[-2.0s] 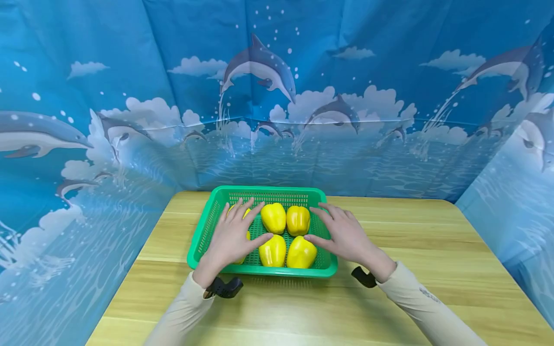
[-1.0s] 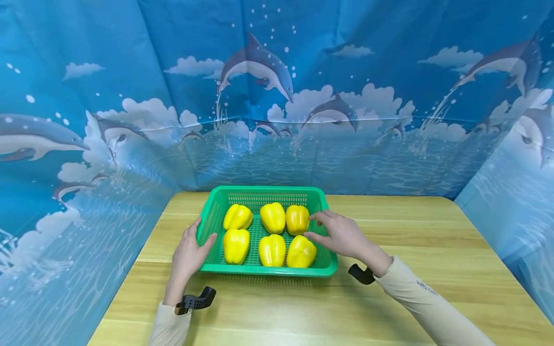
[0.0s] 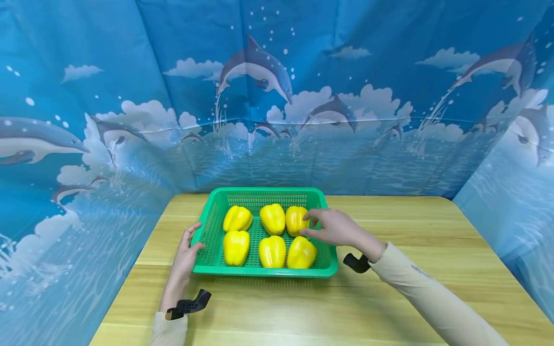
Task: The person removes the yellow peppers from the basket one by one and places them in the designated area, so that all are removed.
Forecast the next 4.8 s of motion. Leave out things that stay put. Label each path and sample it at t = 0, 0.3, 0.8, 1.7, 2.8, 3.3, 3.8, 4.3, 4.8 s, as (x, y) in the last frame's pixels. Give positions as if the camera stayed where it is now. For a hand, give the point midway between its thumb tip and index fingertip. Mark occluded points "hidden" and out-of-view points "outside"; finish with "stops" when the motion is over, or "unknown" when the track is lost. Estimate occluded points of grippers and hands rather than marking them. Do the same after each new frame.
right hand: (310, 228) (305, 230) (304, 243) (300, 243) (296, 238) (294, 240) (296, 244) (299, 249) (300, 245)

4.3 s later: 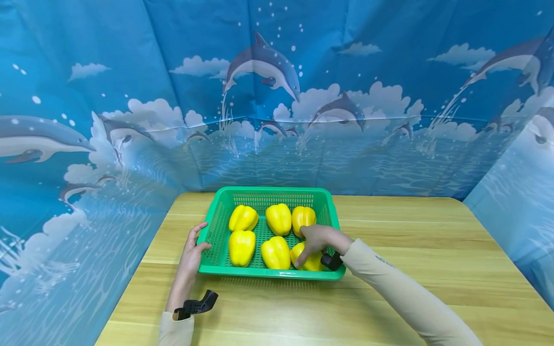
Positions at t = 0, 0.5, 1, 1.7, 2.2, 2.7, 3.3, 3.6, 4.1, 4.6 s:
yellow bell pepper: (307, 256) (308, 253) (308, 248) (310, 230) (317, 217) (333, 210) (357, 200) (362, 202) (359, 208) (355, 212)
right hand: (306, 250) (307, 246) (309, 236) (315, 219) (326, 206) (342, 199) (366, 191) (368, 192) (367, 198) (363, 201)

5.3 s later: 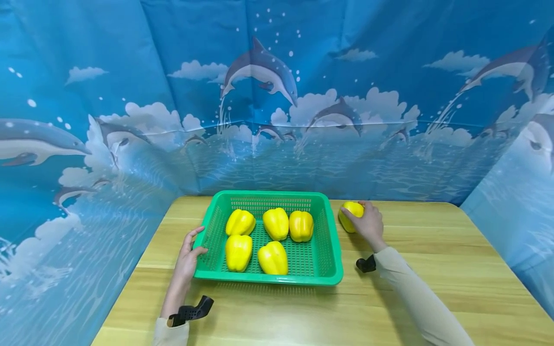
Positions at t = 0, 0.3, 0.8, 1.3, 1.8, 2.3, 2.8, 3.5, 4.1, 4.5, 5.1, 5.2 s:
right hand: (361, 205) (362, 206) (363, 207) (365, 205) (362, 196) (349, 193) (328, 193) (300, 208) (302, 210) (302, 213) stops

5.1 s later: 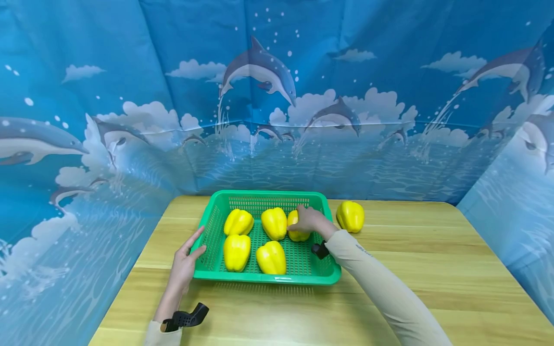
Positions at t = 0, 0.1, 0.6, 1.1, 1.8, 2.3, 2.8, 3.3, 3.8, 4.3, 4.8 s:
yellow bell pepper: (299, 226) (298, 226) (299, 226) (298, 225) (298, 223) (295, 221) (296, 214) (300, 205) (307, 201) (324, 198) (349, 202)
right hand: (302, 216) (301, 216) (301, 216) (301, 217) (301, 214) (301, 213) (302, 208) (306, 199) (311, 194) (331, 193) (357, 195)

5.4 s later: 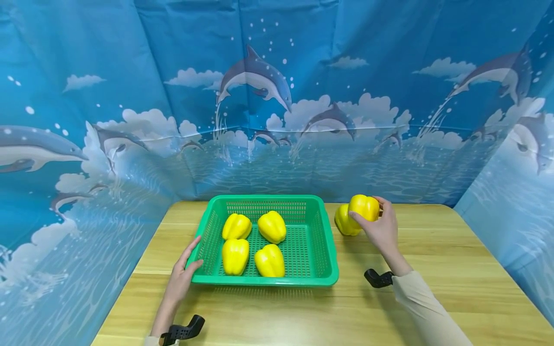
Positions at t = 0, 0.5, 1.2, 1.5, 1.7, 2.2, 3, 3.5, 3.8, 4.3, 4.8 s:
yellow bell pepper: (364, 211) (374, 211) (379, 216) (377, 218) stops
right hand: (372, 204) (386, 205) (390, 210) (388, 211) (388, 212) (386, 213) (387, 211) (390, 212) (396, 210) (389, 198) (358, 192)

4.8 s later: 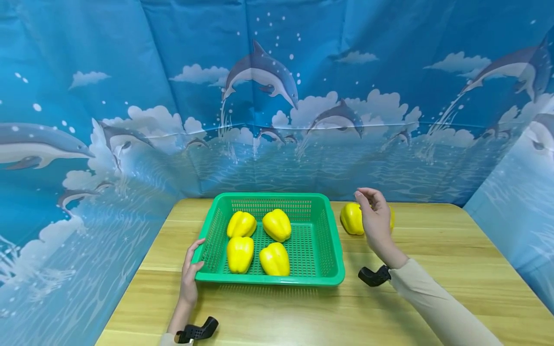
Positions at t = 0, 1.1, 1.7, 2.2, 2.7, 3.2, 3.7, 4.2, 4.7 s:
right hand: (366, 191) (300, 224) (284, 236) (280, 244) (279, 252) (275, 252) stops

